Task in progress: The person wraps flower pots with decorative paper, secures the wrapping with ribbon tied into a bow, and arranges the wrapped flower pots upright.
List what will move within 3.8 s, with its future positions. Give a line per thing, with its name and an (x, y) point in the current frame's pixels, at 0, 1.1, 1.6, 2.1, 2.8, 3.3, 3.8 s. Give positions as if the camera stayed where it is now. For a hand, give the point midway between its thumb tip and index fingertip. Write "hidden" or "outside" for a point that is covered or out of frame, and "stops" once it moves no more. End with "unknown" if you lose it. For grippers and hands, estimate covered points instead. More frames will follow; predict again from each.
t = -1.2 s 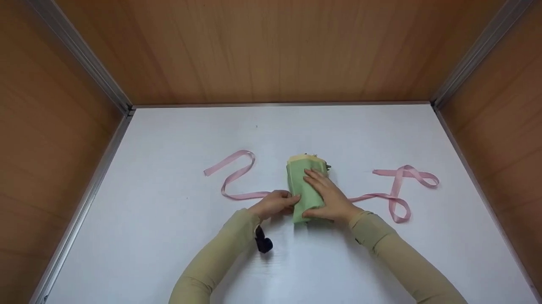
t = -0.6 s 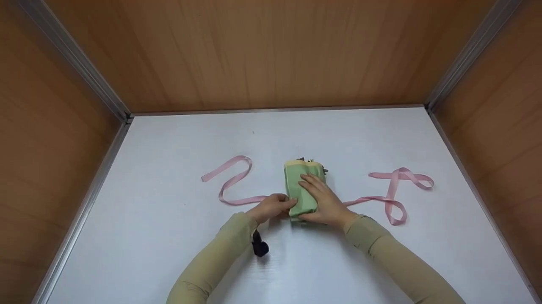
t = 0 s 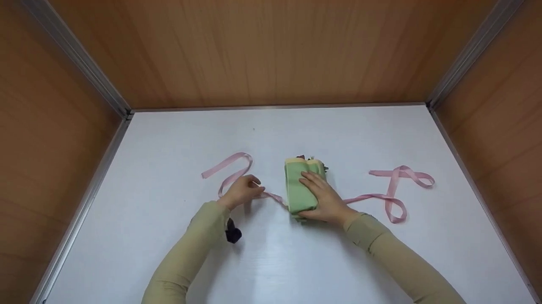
pink ribbon: (257, 193) (241, 198) (242, 195) (243, 195) (245, 190) (250, 167) (264, 165)
left hand: (259, 188) (234, 192) (235, 196) (236, 196) (236, 191) (247, 173) (262, 168)
right hand: (294, 196) (295, 197) (295, 196) (293, 205) stops

